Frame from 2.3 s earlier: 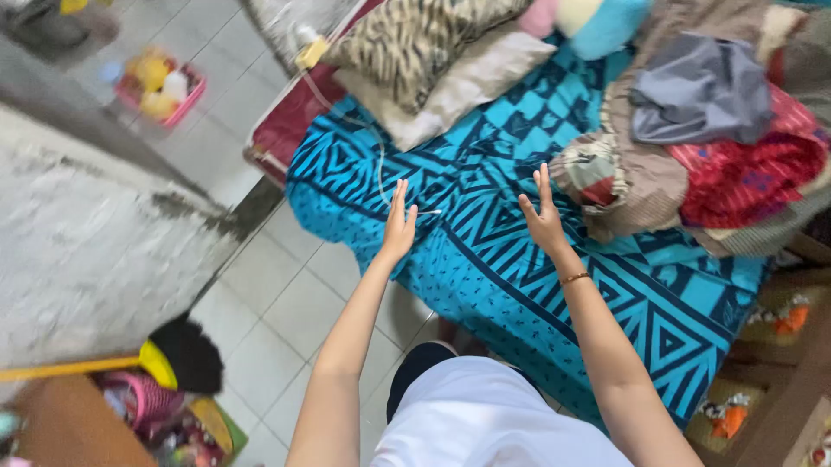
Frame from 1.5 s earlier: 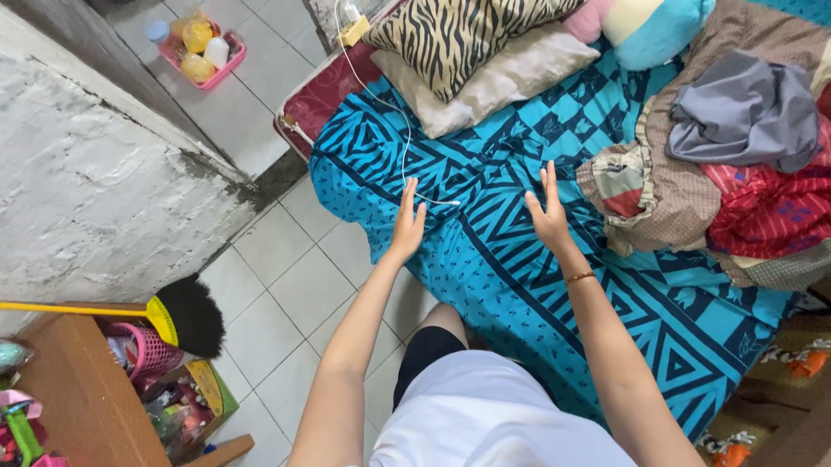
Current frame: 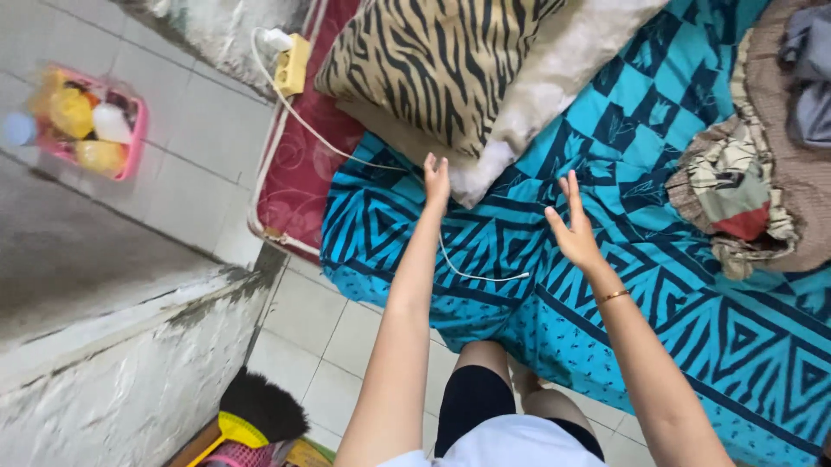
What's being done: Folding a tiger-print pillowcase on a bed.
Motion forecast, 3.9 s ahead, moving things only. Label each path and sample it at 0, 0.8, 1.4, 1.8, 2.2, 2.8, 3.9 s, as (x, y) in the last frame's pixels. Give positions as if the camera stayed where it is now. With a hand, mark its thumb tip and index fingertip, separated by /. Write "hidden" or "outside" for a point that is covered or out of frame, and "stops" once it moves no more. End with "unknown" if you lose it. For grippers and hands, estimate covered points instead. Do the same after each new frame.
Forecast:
tiger-print pillow in its pillowcase: (435, 62) (457, 9) (471, 33) (506, 83) (601, 187) outside outside
left hand: (444, 156)/(432, 148) (449, 100)/(449, 111) (458, 146)/(462, 159) (475, 212)/(482, 216) (437, 211)/(464, 195) (547, 179)/(564, 164) outside
right hand: (547, 210)/(573, 170) (571, 190)/(599, 155) (538, 135)/(545, 135) (540, 171)/(549, 165) (619, 240)/(626, 224) outside outside

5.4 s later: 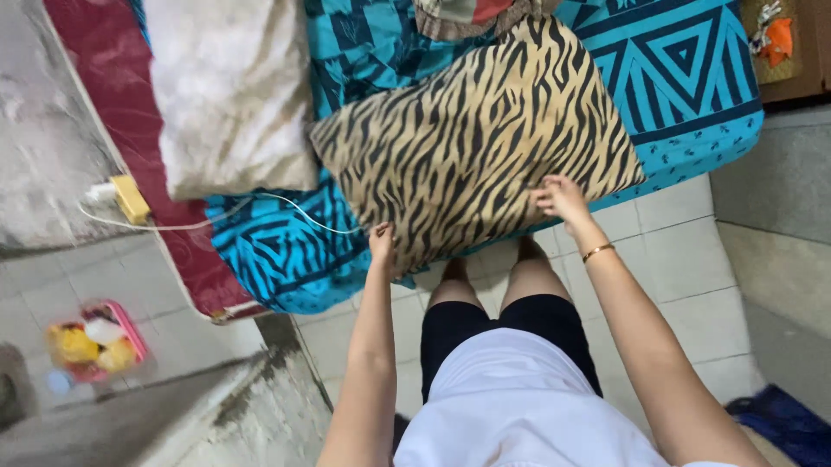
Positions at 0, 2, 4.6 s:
tiger-print pillow in its pillowcase: (478, 143) (419, 203) (468, 204)
right hand: (547, 186)/(542, 181) (570, 148)/(579, 137) unknown

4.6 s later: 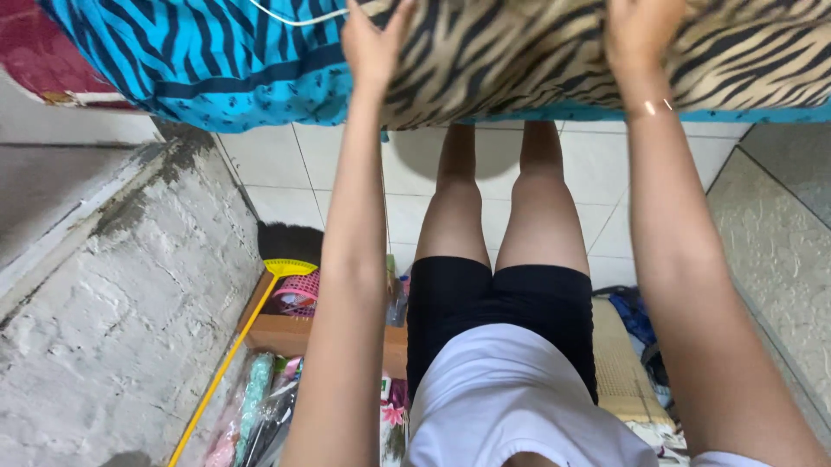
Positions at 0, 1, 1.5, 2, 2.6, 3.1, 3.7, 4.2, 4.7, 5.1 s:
tiger-print pillow in its pillowcase: (584, 52) (554, 59) (556, 54) (555, 35) outside outside outside outside outside outside
left hand: (408, 8)/outside (372, 79)/(344, 69) (376, 73)/(351, 72) (364, 77)/(359, 79) outside outside outside outside outside (363, 30)/outside

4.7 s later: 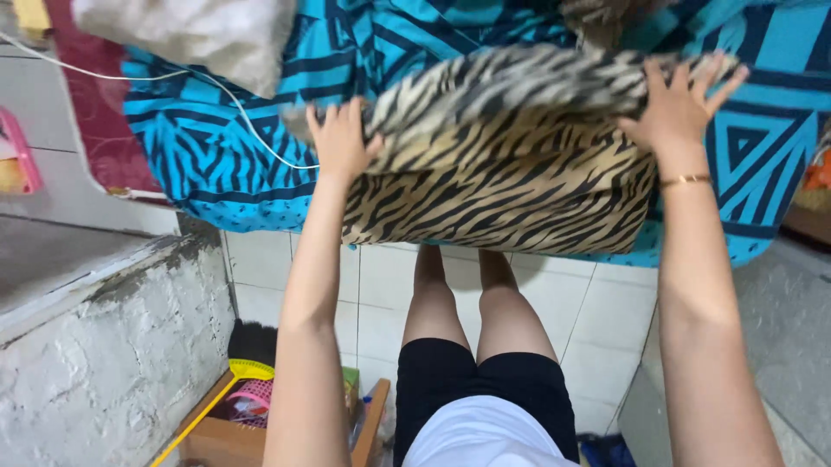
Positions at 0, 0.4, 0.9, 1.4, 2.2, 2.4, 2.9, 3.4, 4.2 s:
tiger-print pillow in its pillowcase: (500, 145) (494, 151) (521, 150) (575, 87) (779, 209) (730, 207) (654, 181) (626, 201) (575, 177)
left hand: (378, 135)/(354, 98) (336, 163)/(333, 138) (286, 136)/(272, 132) (119, 143)/(153, 151) unknown
right hand: (619, 119)/(652, 56) (702, 128)/(704, 115) (827, 94)/(827, 78) outside unknown

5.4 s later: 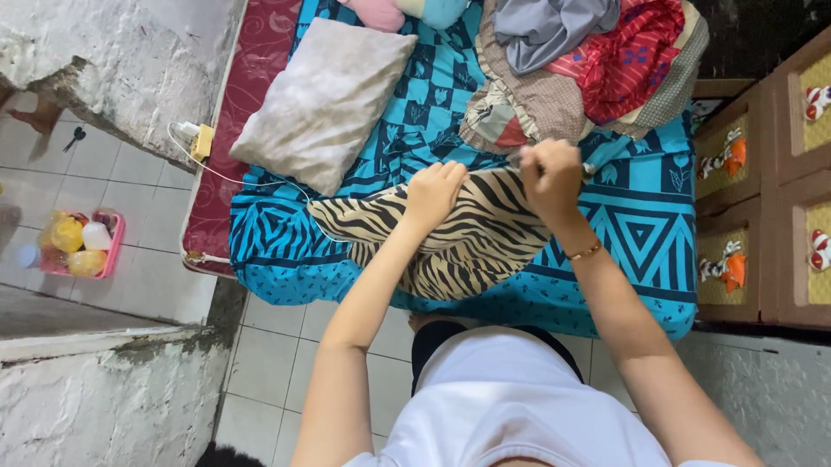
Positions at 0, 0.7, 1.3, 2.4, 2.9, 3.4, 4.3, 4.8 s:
tiger-print pillow in its pillowcase: (465, 231) (460, 213) (477, 180) (504, 214) (506, 219) (519, 232) (507, 234) (497, 236)
left hand: (468, 179)/(460, 178) (491, 162)/(475, 130) (454, 120)/(443, 107) (500, 164)/(480, 164) (487, 164)/(469, 165) (499, 184)/(491, 177) (436, 197)/(433, 194) (427, 246)/(420, 206)
right hand: (524, 150)/(532, 164) (547, 137)/(539, 139) (554, 143)/(557, 152) (536, 166)/(536, 169) (556, 195)/(557, 210) (534, 188)/(539, 189) (567, 207)/(589, 213) (558, 225)/(583, 225)

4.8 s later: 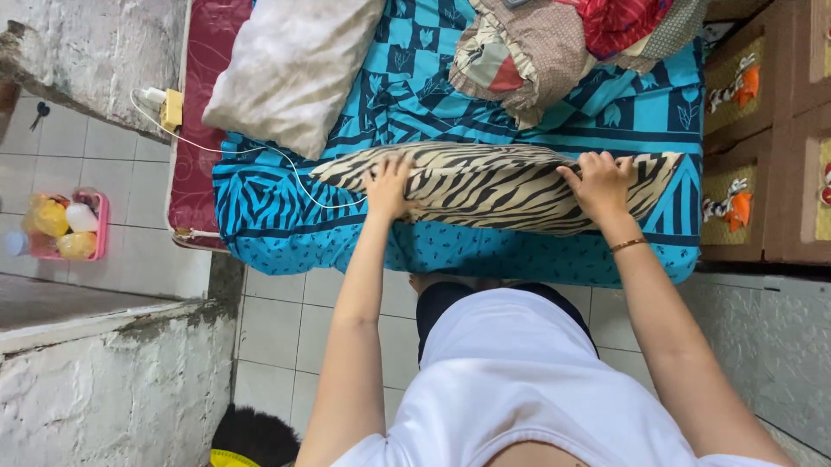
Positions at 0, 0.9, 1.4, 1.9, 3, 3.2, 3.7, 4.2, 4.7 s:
tiger-print pillow in its pillowcase: (493, 187) (492, 191) (499, 187) (521, 102) (511, 82) (510, 87) (500, 176) (495, 195) (495, 195)
left hand: (421, 203)/(410, 161) (341, 181)/(342, 164) (340, 164)/(336, 161) (256, 71)/(268, 79) (272, 65)/(280, 73) (276, 102)/(288, 110) (359, 241)/(364, 243) (360, 273)/(358, 262) (439, 194)/(431, 175)
right hand: (558, 169)/(584, 168) (631, 213)/(636, 181) (669, 172)/(673, 181) (830, 16)/(828, 13) outside (785, 36)/(771, 50) (624, 241)/(633, 245) (624, 288)/(635, 281) (526, 196)/(542, 172)

